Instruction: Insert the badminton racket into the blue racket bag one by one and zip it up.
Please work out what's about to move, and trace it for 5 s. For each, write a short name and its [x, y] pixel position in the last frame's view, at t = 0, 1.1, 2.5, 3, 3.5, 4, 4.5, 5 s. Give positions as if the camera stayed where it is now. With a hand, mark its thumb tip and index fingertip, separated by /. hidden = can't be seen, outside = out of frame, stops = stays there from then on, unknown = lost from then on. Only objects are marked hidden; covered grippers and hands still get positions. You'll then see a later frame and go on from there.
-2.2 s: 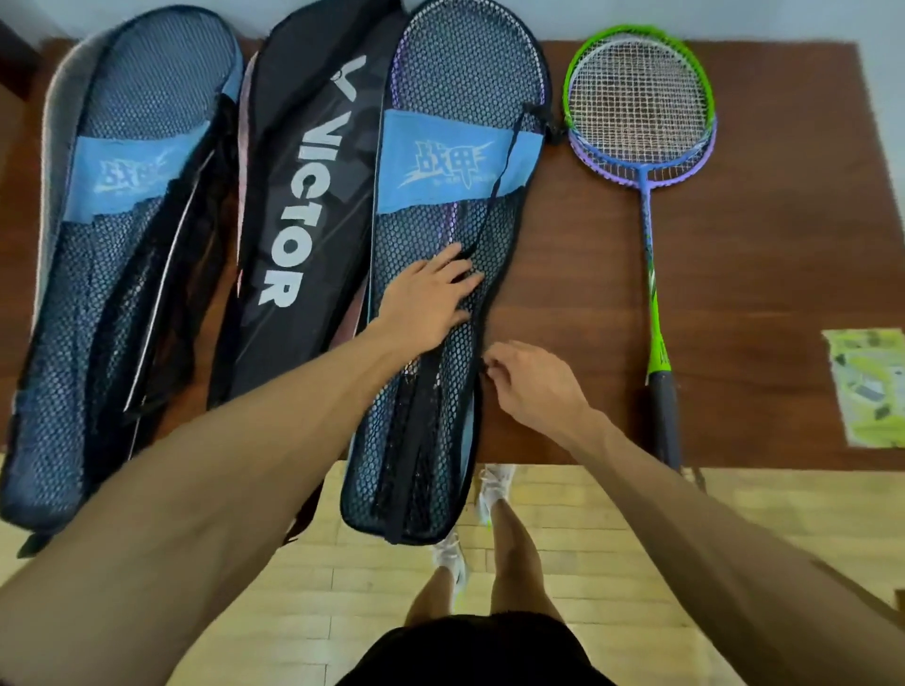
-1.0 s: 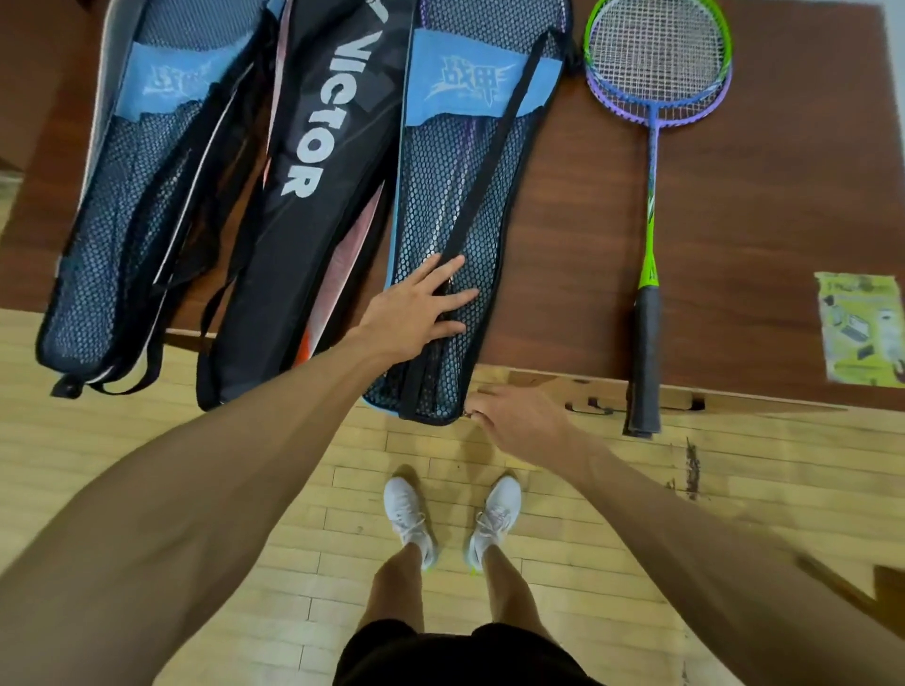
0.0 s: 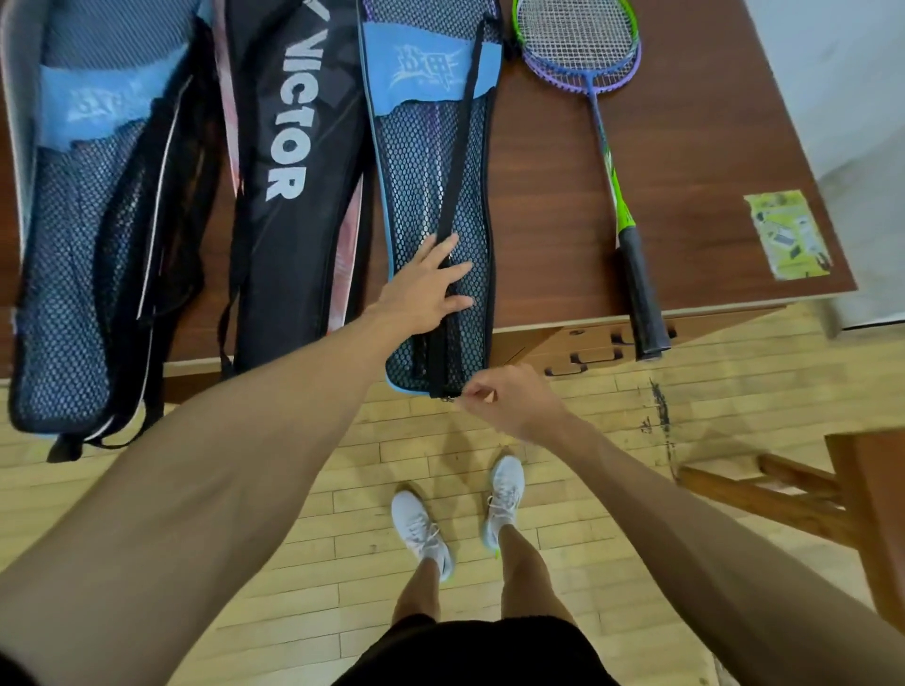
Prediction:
blue mesh racket bag: [437, 163] [437, 127] [281, 163] stops
blue mesh racket bag: [96, 191] [96, 191] [96, 191] [100, 190] [82, 193] [57, 215] [134, 247] [128, 241]
gray racket bag with white piping: [20, 141] [20, 141] [20, 141] [20, 141] [14, 138] outside [34, 191] [84, 265]
left hand: [467, 296]/[469, 258] [400, 135]/[398, 131] [129, 153]/[144, 154] [50, 255]/[36, 223] [13, 223]/[10, 218] [15, 247]/[10, 255] [45, 257]/[67, 259] [51, 262]/[24, 253]
right hand: [460, 393]/[463, 399] [465, 107]/[463, 93] [218, 132]/[209, 113] [141, 212]/[176, 189] [111, 184]/[136, 195] [67, 148]/[89, 157] [202, 201]/[181, 193] [154, 237]/[159, 246]

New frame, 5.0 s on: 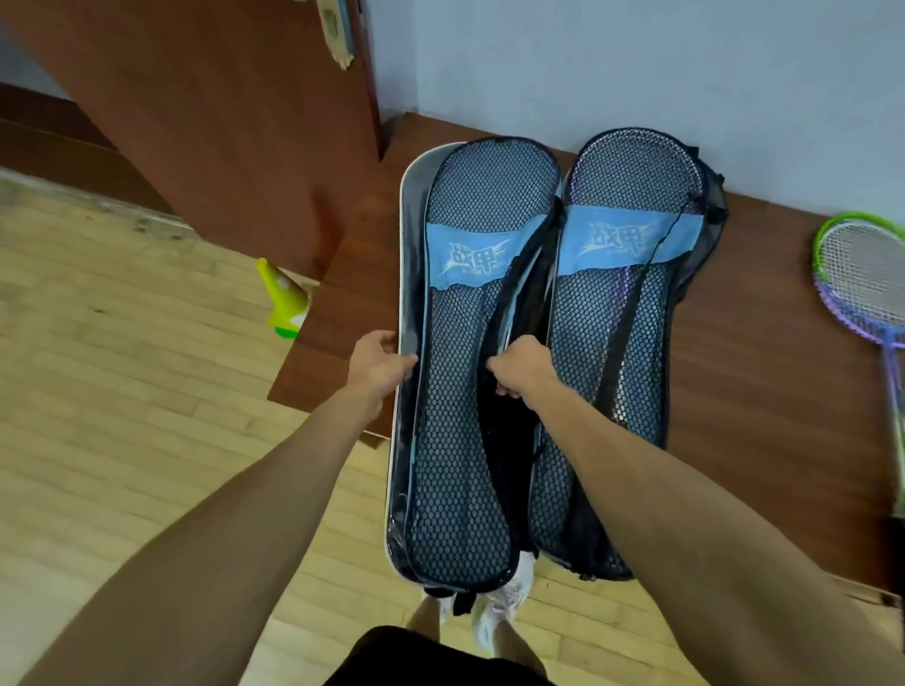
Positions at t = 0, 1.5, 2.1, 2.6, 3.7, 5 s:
blue mesh racket bag: [464, 354] [830, 370] [756, 383] [771, 382] [795, 395] [840, 455]
gray racket bag with white piping: [406, 347] [441, 326] stops
green and blue badminton racket: [895, 396] [895, 396] [895, 396] [895, 396] outside outside
left hand: [416, 357]/[391, 336] [827, 315]/[866, 293] [717, 393]/[716, 384] [790, 423]/[784, 407] [831, 379]/[813, 381] [901, 421]/[866, 400]
right hand: [494, 364]/[497, 374] outside [832, 426]/[818, 412] outside/[898, 440] outside outside

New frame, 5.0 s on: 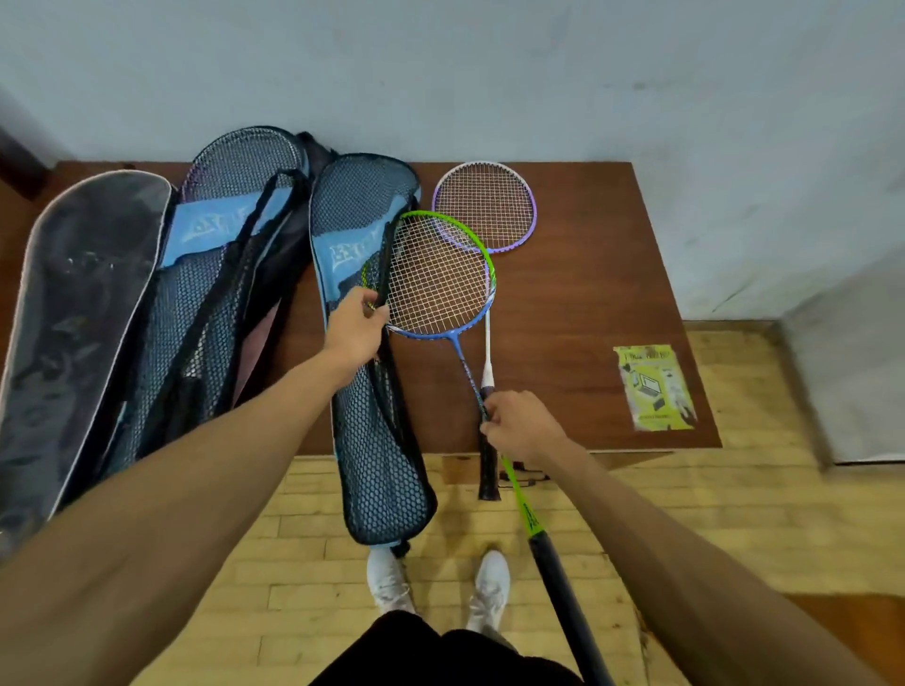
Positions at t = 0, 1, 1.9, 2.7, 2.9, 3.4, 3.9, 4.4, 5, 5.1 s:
blue mesh racket bag: [365, 347] [339, 337] [356, 339] [334, 303] [339, 302] [332, 299] [328, 294] [309, 297] [318, 297] [317, 298]
green and blue badminton racket: [484, 410] [532, 430] [474, 371] [397, 311] [396, 311] [387, 307] [382, 307] [361, 309] [353, 310] [351, 311]
left hand: [385, 304]/[377, 296] [355, 309]/[352, 302] [383, 308]/[378, 305] [367, 330]/[364, 308] [373, 354]/[367, 327] [348, 418]/[343, 406] [345, 405]/[346, 393] [311, 405]/[312, 395] [329, 452]/[321, 408] [323, 451]/[316, 410]
right hand: [491, 426]/[497, 434] [532, 439]/[532, 446] [473, 375]/[470, 371] [393, 316]/[390, 311] [399, 319]/[396, 311] [392, 394]/[403, 389] [364, 408]/[386, 401] [331, 403]/[348, 395] [353, 427]/[334, 409] [353, 426]/[333, 408]

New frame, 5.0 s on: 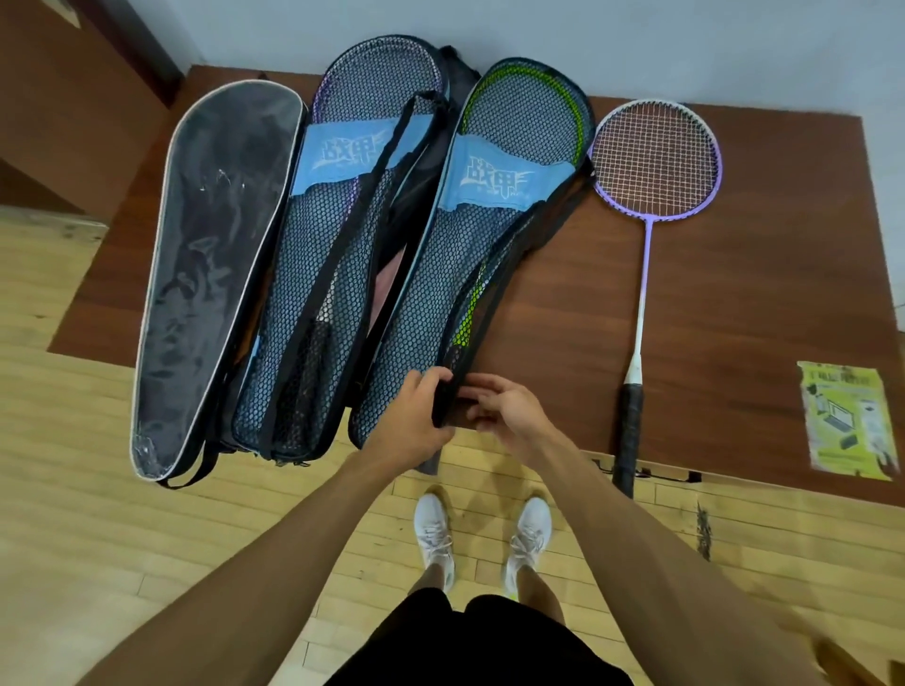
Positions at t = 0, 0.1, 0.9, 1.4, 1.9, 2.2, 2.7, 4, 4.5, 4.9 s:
blue mesh racket bag: [464, 255] [464, 256] [481, 256] [504, 276] [514, 287] [510, 290] [495, 278] [493, 252] stops
left hand: [456, 427]/[451, 378] [450, 425]/[447, 380] [470, 410]/[451, 360] [494, 426]/[483, 384] [537, 410]/[526, 383] [513, 414]/[522, 393] [529, 294]/[540, 286] [540, 184]/[543, 186] [544, 194]/[547, 181] [550, 202]/[554, 176]
right hand: [479, 404]/[463, 381] [479, 402]/[462, 380] [461, 379]/[450, 383] [545, 395]/[537, 403] [554, 402]/[549, 407] [558, 399]/[547, 396] [594, 297]/[588, 291] [592, 169]/[598, 166] [592, 161]/[588, 171] [592, 179]/[593, 189]

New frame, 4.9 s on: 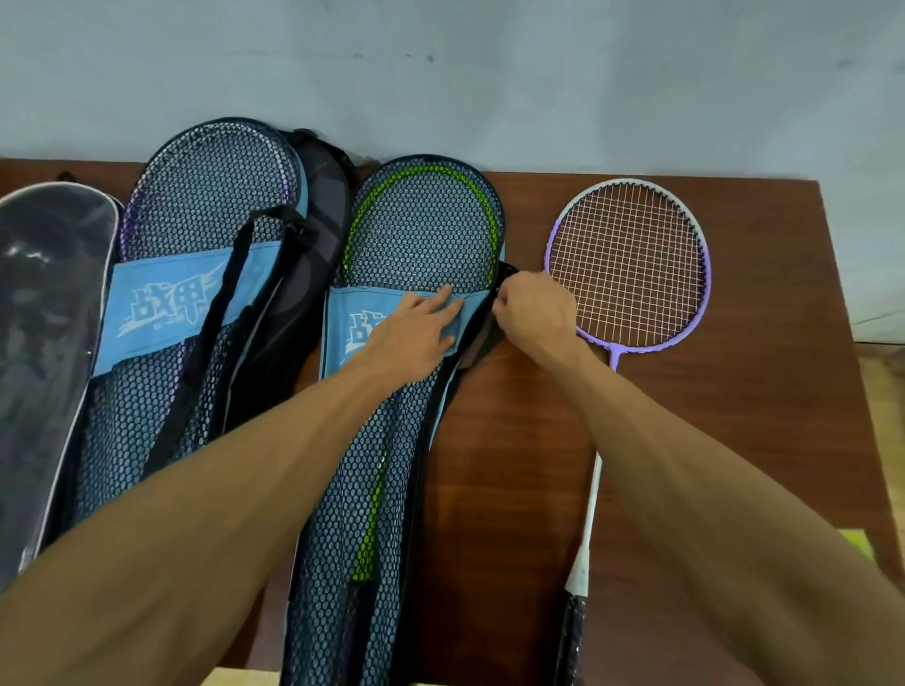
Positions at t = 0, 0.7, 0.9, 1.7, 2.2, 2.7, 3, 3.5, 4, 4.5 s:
blue mesh racket bag: [389, 410] [384, 418] [384, 420] [383, 452] [380, 463] [378, 471] [380, 463] [377, 476] [391, 514] [410, 488]
left hand: [455, 331]/[459, 290] [458, 351]/[453, 309] [437, 348]/[430, 344] [406, 403]/[424, 384] [406, 490]/[415, 428] [400, 498]/[433, 455] [425, 500]/[439, 448] [400, 536]/[421, 491] [389, 654]/[415, 593] [415, 600]/[444, 546]
right hand: [505, 294]/[510, 300] [479, 332]/[483, 324] [481, 336]/[482, 343] [455, 425]/[454, 425] [458, 506]/[464, 506] [459, 478]/[453, 485] [450, 525]/[442, 525] [450, 577]/[441, 580] [452, 630]/[444, 621] [459, 580]/[454, 573]

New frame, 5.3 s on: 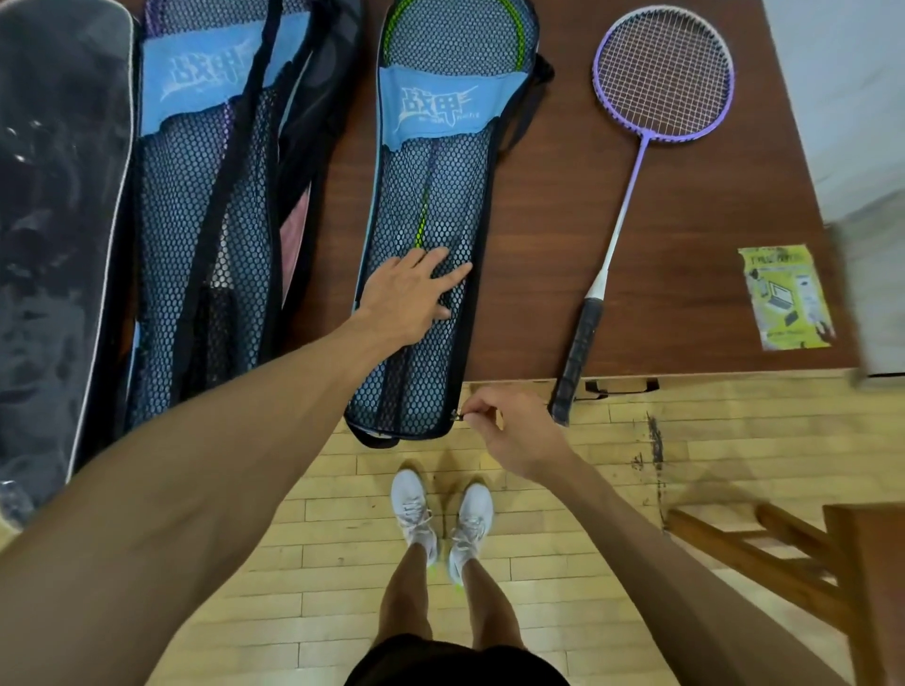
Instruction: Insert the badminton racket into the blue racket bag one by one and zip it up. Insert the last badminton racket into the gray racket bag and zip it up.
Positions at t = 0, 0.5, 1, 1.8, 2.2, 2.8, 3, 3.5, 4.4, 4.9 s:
blue mesh racket bag: [431, 198] [432, 214] [429, 219] [416, 217] [429, 199] [354, 169] [261, 135] [209, 203] [235, 202] [235, 202]
gray racket bag with white piping: [54, 233] [54, 233] [54, 233] [54, 233] [54, 233] [54, 233] [54, 233] [54, 233] [73, 258] outside
left hand: [448, 305]/[469, 253] [440, 398]/[468, 365] [442, 384]/[467, 355] [356, 303]/[366, 287] [389, 220]/[372, 199] [305, 127]/[310, 97] [202, 126]/[201, 99] [140, 200]/[135, 167] outside outside
right hand: [468, 414]/[463, 417] [468, 423]/[467, 427] [408, 453]/[405, 449] [473, 314]/[476, 304] [468, 200]/[486, 197] [400, 114]/[411, 101] [302, 91]/[320, 81] [226, 133]/[251, 118] [81, 231]/[115, 232] outside

